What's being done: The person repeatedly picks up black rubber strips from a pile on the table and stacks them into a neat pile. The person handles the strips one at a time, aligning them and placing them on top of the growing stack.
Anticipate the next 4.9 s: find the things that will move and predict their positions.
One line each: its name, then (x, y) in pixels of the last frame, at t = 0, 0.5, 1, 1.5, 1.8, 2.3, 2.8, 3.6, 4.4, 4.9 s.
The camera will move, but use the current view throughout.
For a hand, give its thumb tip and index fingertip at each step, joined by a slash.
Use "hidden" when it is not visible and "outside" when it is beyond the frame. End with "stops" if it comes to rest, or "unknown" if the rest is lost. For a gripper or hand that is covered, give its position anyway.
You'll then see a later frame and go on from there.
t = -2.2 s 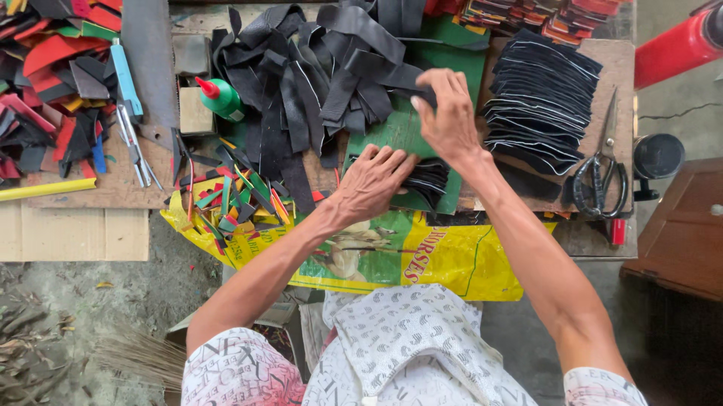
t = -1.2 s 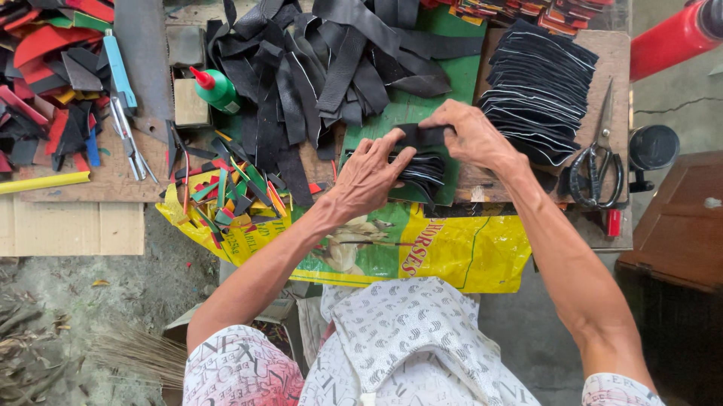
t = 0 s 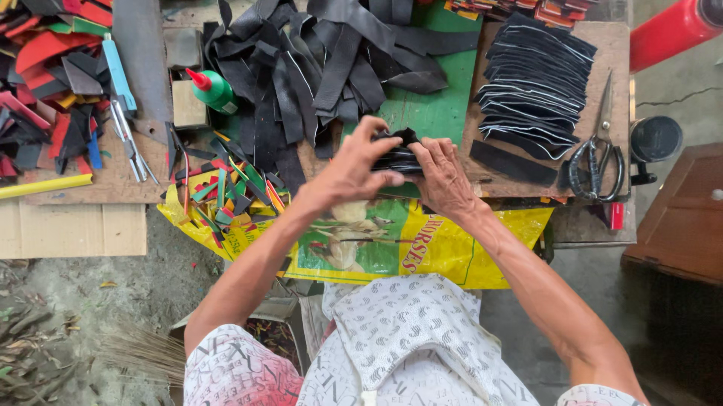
stack of black rubber strips: (398, 158) (381, 166) (393, 162) (398, 166) (407, 169) (405, 181) (402, 184) (407, 177) (407, 179) (404, 174)
black rubber strip: (413, 76) (413, 76) (413, 76) (413, 76) (398, 74) (416, 109) (399, 152) hidden hidden hidden
black rubber strip: (357, 16) (357, 16) (357, 16) (357, 16) (357, 16) (357, 16) (357, 16) (380, 68) hidden hidden
left hand: (397, 183)/(397, 142) (351, 160)/(364, 147) (387, 180)/(377, 138) (392, 186)/(391, 140) (391, 187)/(398, 146) (386, 196)/(400, 159) (390, 201)/(394, 160) (382, 193)/(408, 153) (386, 189)/(401, 153) (383, 192)/(398, 143)
right hand: (411, 178)/(409, 142) (404, 186)/(400, 147) (400, 180)/(401, 141) (402, 182)/(401, 143) (411, 102)/(398, 80) (426, 116)/(420, 96) (400, 150)/(390, 130) (390, 86)/(379, 67) (427, 170)/(412, 145) (405, 195)/(409, 147)

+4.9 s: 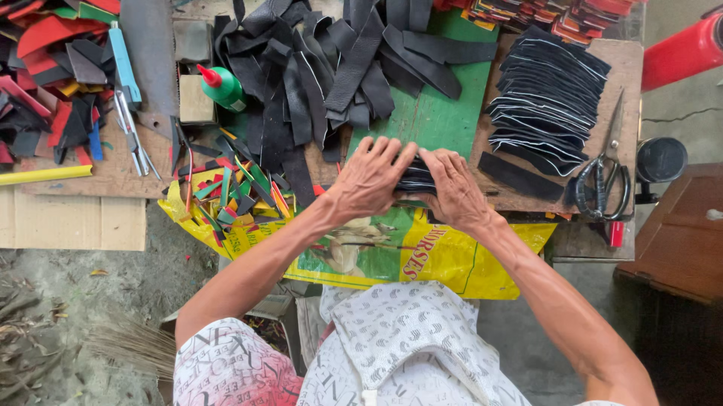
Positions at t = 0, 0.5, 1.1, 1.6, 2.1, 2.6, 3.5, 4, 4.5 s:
black rubber strip: (454, 51) (438, 44) (411, 148) hidden hidden hidden hidden hidden hidden
black rubber strip: (427, 69) (427, 69) (427, 69) (420, 57) (418, 153) hidden hidden hidden hidden
black rubber strip: (401, 76) (401, 76) (401, 76) (401, 76) (401, 76) (409, 59) hidden hidden hidden
black rubber strip: (355, 67) (355, 67) (355, 67) (355, 67) (355, 67) (355, 67) (375, 90) hidden hidden
left hand: (393, 194)/(411, 145) (407, 197)/(420, 154) (400, 190)/(416, 156) (402, 197)/(418, 145) (396, 196)/(415, 156) (402, 200)/(419, 157) (403, 204)/(417, 153) (405, 205)/(421, 156) (402, 196)/(416, 152)
right hand: (414, 197)/(421, 150) (455, 71)/(448, 41) (420, 145)/(409, 144) (436, 86)/(443, 55) (445, 160)/(420, 151) (437, 88)/(435, 71) (411, 120)/(419, 104) (423, 141)/(401, 123) (419, 140)/(397, 113)

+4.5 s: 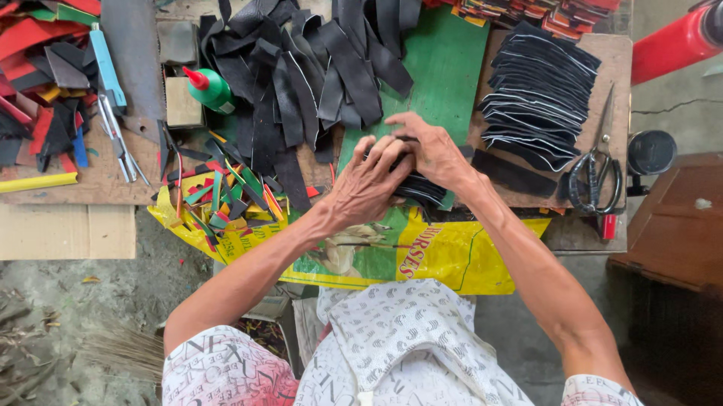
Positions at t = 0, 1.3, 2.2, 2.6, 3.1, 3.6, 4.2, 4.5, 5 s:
stack of black rubber strips: (416, 185) (404, 175) (407, 187) (417, 182) (418, 183) (418, 179) stops
black rubber strip: (354, 71) (354, 71) (341, 71) (378, 96) (401, 152) hidden hidden hidden hidden
black rubber strip: (387, 64) (387, 64) (387, 64) (387, 64) (387, 64) (404, 74) (501, 77) (471, 39) (436, 48)
black rubber strip: hidden hidden hidden (350, 53) (350, 53) (350, 53) (350, 53) (350, 53) (381, 99)
left hand: (398, 201)/(412, 157) (387, 206)/(396, 150) (391, 205)/(402, 158) (395, 206)/(408, 158) (395, 205)/(409, 153) stops
right hand: (414, 144)/(391, 118) (411, 202)/(416, 145) (360, 105)/(372, 67) (423, 111)/(405, 95) (427, 153)/(408, 131) (418, 88)/(417, 65) (514, 96)/(523, 85) (452, 66)/(450, 70) (410, 101)/(387, 75)

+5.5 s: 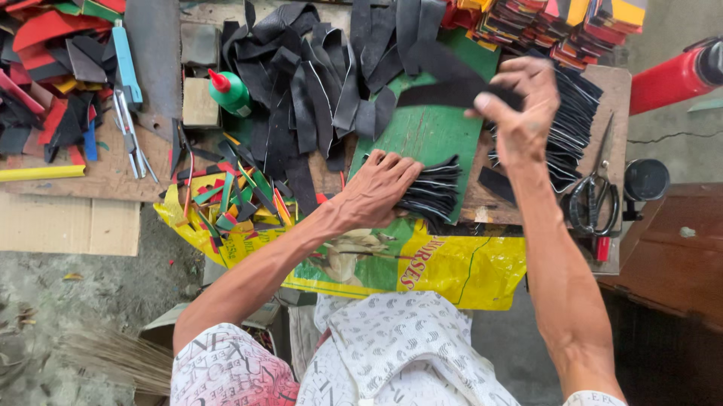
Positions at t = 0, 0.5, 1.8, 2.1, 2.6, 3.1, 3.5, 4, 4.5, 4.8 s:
black rubber strip: (450, 68) (426, 156) hidden hidden hidden hidden hidden hidden hidden hidden
black rubber strip: (438, 95) (434, 162) hidden hidden hidden hidden hidden hidden hidden hidden
black rubber strip: (430, 21) (430, 21) (445, 93) (469, 69) (455, 103) (464, 123) (426, 150) (435, 155) hidden hidden
left hand: (400, 213)/(420, 165) (403, 208)/(423, 160) (403, 214)/(424, 160) (407, 215)/(426, 159) (406, 216)/(426, 159) (393, 214)/(424, 165) (403, 214)/(426, 163) (398, 212)/(429, 161) (396, 217)/(428, 153) (394, 216)/(427, 163)
right hand: (482, 102)/(501, 76) (450, 160)/(423, 150) (444, 124)/(457, 142) (472, 84)/(489, 78) (455, 129)/(456, 122) (467, 132)/(456, 78) (425, 157)/(405, 118) (455, 156)/(445, 144) (457, 133)/(449, 121) (396, 82)/(414, 69)

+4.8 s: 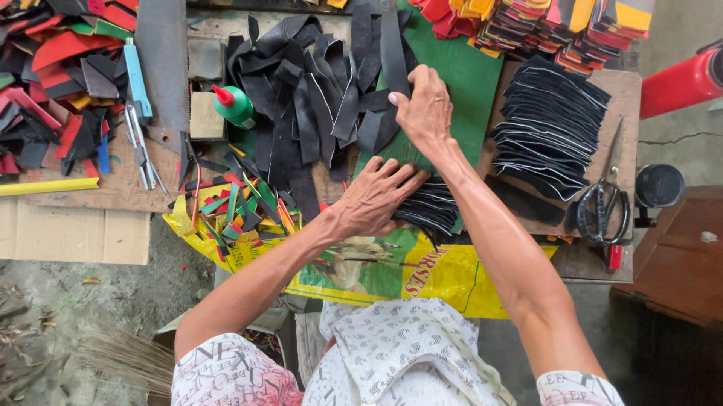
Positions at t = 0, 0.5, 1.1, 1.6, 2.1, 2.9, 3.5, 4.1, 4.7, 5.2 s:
black rubber strip: (393, 55) (387, 63) (398, 147) (423, 156) hidden hidden hidden hidden hidden hidden
black rubber strip: (380, 100) (380, 100) (380, 100) (380, 100) (380, 100) (441, 100) (432, 137) hidden hidden hidden
black rubber strip: (378, 130) (378, 130) (378, 130) (378, 130) (378, 130) (378, 130) (378, 130) (378, 130) (371, 138) (380, 145)
right hand: (396, 91)/(412, 79) (401, 99)/(412, 90) (413, 154)/(386, 134) (426, 160)/(420, 142) (459, 173)/(434, 157) (455, 111)/(450, 99) (456, 132)/(446, 118) (417, 132)/(400, 122) (388, 149)/(362, 142) (391, 148)/(372, 134)

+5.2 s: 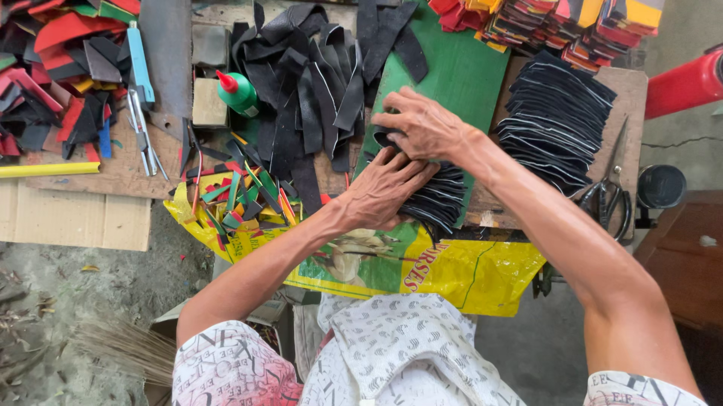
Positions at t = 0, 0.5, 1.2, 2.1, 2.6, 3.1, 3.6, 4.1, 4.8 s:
stack of black rubber strips: (433, 196) (432, 192) (432, 193) (424, 160) (427, 160) (428, 147) (445, 130) (455, 78) (464, 81)
black rubber strip: (386, 135) (431, 92) (418, 150) hidden hidden hidden hidden hidden hidden
left hand: (399, 217)/(435, 163) (400, 214)/(434, 160) (408, 213)/(427, 156) (402, 198)/(401, 111) (402, 197)/(418, 115) (406, 177)/(430, 113) (428, 156)/(440, 99) (375, 85)/(371, 62) (454, 117)/(455, 62)
right hand: (398, 139)/(379, 123) (442, 99)/(446, 116) (459, 171)/(427, 147) (429, 205)/(457, 133) (428, 205)/(455, 129) (430, 183)/(446, 109) (447, 170)/(460, 104) (466, 118)/(483, 45) (466, 122)/(489, 70)

